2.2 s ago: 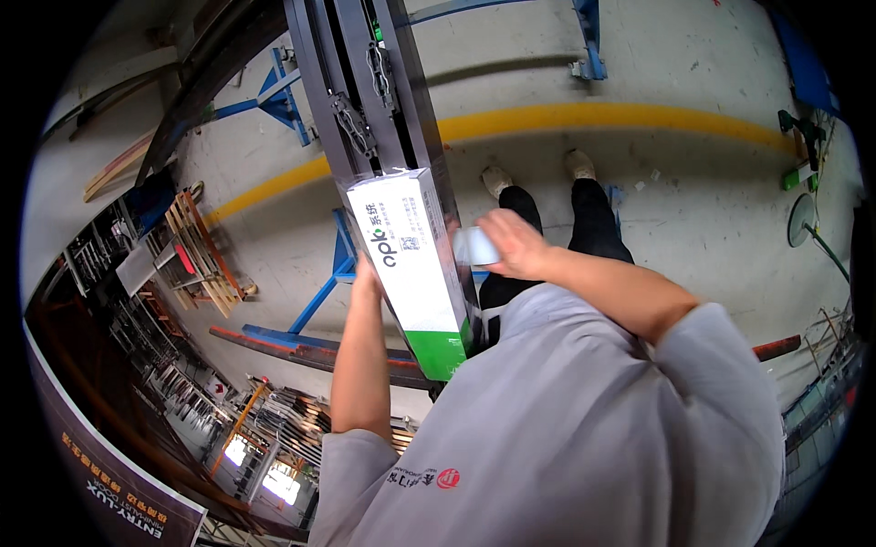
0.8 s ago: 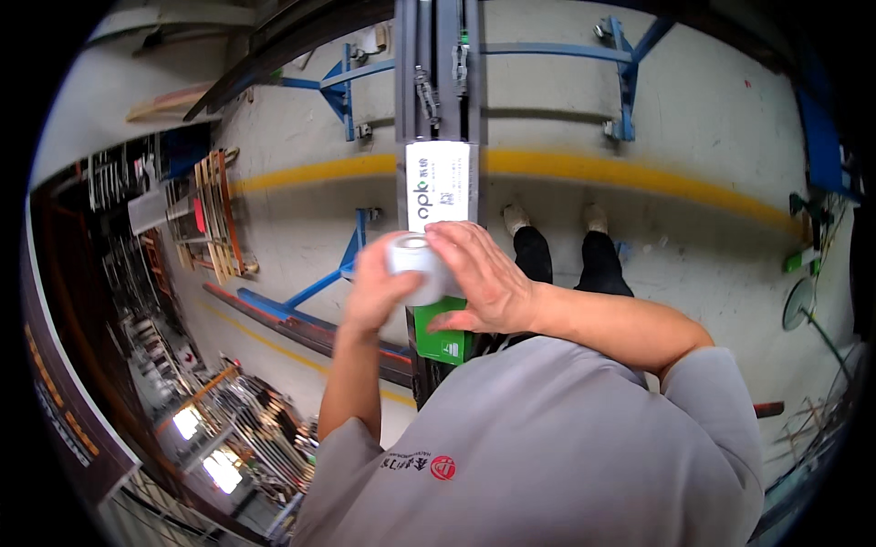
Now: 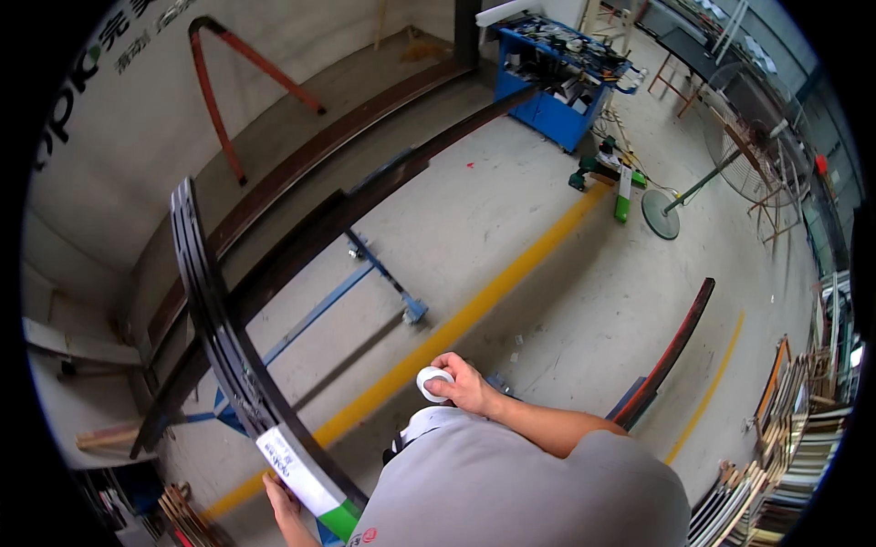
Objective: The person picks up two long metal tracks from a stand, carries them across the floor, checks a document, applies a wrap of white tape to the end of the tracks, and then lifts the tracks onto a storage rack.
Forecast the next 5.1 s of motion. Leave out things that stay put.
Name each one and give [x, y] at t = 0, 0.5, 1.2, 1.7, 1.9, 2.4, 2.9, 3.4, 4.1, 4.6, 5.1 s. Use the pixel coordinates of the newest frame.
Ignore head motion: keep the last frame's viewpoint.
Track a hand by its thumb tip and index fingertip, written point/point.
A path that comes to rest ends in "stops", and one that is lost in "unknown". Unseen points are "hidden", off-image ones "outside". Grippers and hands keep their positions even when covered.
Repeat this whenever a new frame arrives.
roll of white wrapping tape: [434, 383] [492, 283] [566, 143] [558, 83] [562, 59] [572, 55] [569, 58] hidden hidden hidden hidden
left hand: [268, 471]/[285, 462] [323, 298]/[321, 288] [496, 129]/[494, 126] [470, 127]/[464, 130] [487, 125]/[483, 129] [494, 125]/[489, 129] [497, 127]/[488, 128] [525, 159]/[515, 156] [532, 298]/[524, 306] [479, 376]/[471, 384] [318, 531]/[323, 526]
right hand: [428, 383]/[431, 369] [502, 277]/[494, 268] [578, 140]/[574, 143] [557, 80]/[561, 82] [559, 59]/[566, 58] [570, 56]/[575, 52] [567, 61]/[573, 53] [530, 85]/[527, 76] [431, 205]/[416, 204] [396, 314]/[393, 319] [270, 356]/[294, 359]

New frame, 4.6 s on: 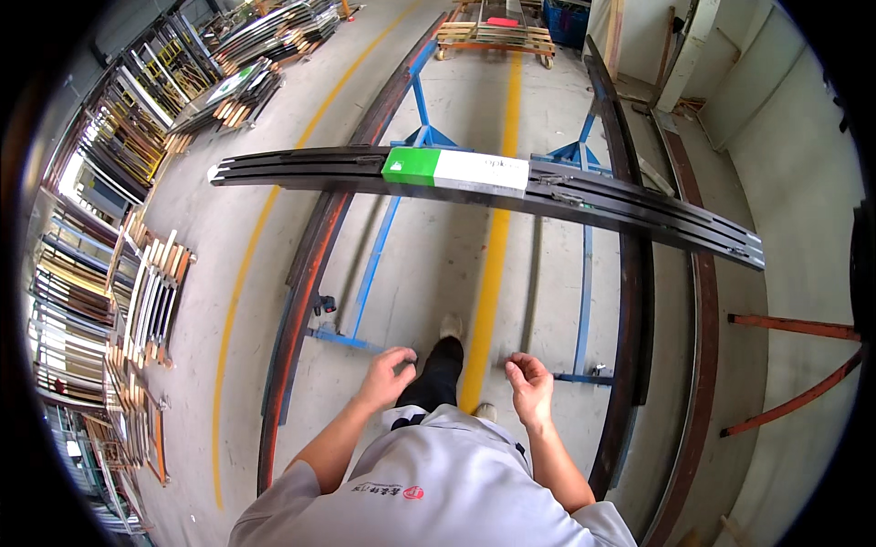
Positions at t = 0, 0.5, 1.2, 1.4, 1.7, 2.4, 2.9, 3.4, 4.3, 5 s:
bundle of long dark metal tracks with a green and white box: [486, 178] [493, 190] [488, 217] [494, 175] [488, 143] [471, 65] [492, 23] [509, 6] outside outside
left hand: [410, 365]/[412, 354] [430, 143]/[432, 150] [428, 182]/[425, 199] [429, 154]/[427, 169] [421, 144]/[420, 160] [426, 71]/[431, 82] [462, 25]/[466, 34] [474, 7]/[477, 14] outside outside
right hand: [511, 363]/[511, 358] [578, 238]/[562, 254] [598, 206]/[583, 201] [603, 151]/[586, 146] [584, 91]/[565, 91] [517, 30]/[502, 40] [524, 5]/[511, 12] outside outside outside

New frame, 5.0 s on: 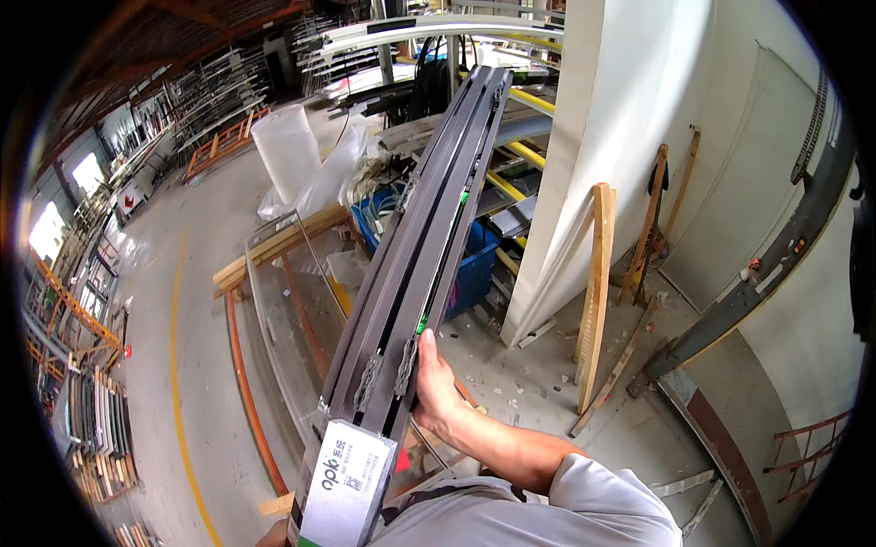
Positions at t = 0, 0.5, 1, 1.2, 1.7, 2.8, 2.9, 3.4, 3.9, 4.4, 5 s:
bundle of long dark metal tracks with a green and white box: [350, 465] [383, 371] [396, 340] [407, 281] [417, 259] [433, 241] [444, 229] [468, 218] [445, 187] [368, 254] [407, 186]
left hand: [340, 454]/[365, 460] [317, 427]/[344, 436] [324, 405]/[352, 415] [324, 369]/[353, 381] [334, 349]/[363, 364] [337, 338]/[366, 353] [342, 328]/[371, 343] [362, 306]/[390, 324] [120, 228]/[130, 244] outside [106, 470]/[105, 457]
right hand: [429, 331]/[398, 350] [478, 251]/[448, 257] [382, 463]/[395, 472] [379, 403]/[384, 423] [399, 369]/[379, 371] [467, 279]/[430, 261] [472, 269]/[431, 253] [388, 442]/[356, 419] [398, 320]/[366, 317] [421, 275]/[403, 263] [401, 194]/[363, 195]

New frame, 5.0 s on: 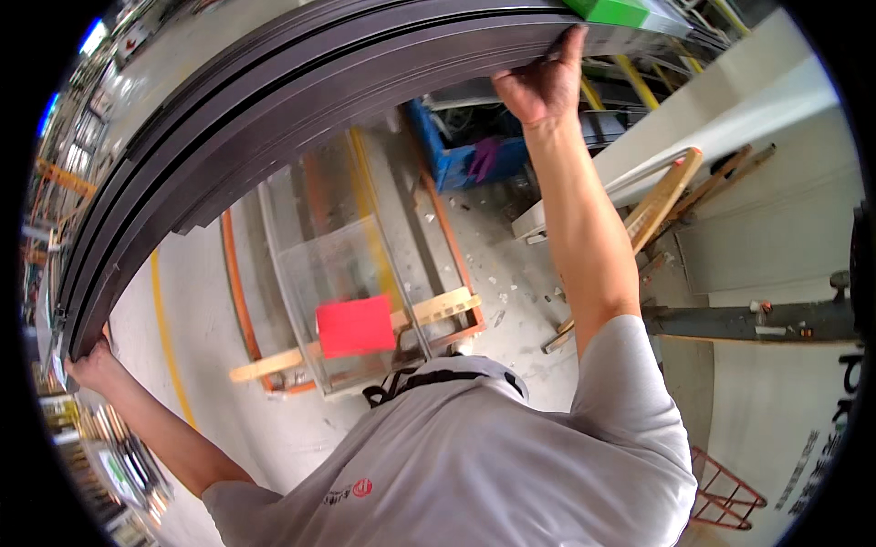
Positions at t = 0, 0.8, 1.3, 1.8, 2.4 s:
bundle of long dark metal tracks with a green and white box: [602, 25] [634, 15] [219, 33] [157, 79] [614, 15]
left hand: [65, 353]/[65, 332] [113, 121]/[121, 103] [100, 118]/[106, 94] [145, 128]/[125, 123] [152, 114]/[147, 99]
right hand: [579, 28]/[521, 5] [594, 287]/[579, 292] [612, 222]/[604, 221] [669, 204]/[662, 200] [642, 193]/[638, 181]

